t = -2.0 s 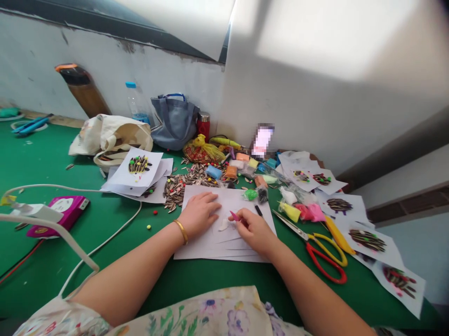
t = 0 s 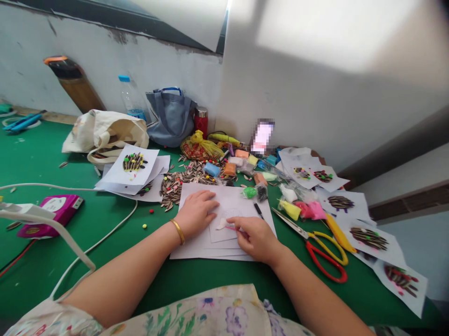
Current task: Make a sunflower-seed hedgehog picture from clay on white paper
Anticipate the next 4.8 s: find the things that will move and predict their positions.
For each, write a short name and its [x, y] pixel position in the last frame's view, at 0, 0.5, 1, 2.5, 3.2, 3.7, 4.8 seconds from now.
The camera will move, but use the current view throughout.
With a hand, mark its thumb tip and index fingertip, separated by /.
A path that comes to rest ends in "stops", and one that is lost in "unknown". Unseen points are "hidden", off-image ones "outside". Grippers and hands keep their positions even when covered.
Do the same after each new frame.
pink clay sculpting tool: [236, 228] [242, 224] [239, 221] [226, 204] [240, 205] [239, 224] [234, 228]
left hand: [215, 214]/[220, 206] [216, 209]/[215, 208] [222, 231]/[232, 208] [215, 256]/[225, 212] [232, 243]/[226, 201] [227, 239]/[233, 216] [225, 237]/[232, 222]
right hand: [240, 233]/[233, 231] [243, 225]/[238, 225] [242, 221]/[239, 223] [230, 208]/[222, 200] [243, 207]/[237, 206] [244, 227]/[238, 227] [242, 231]/[237, 233]

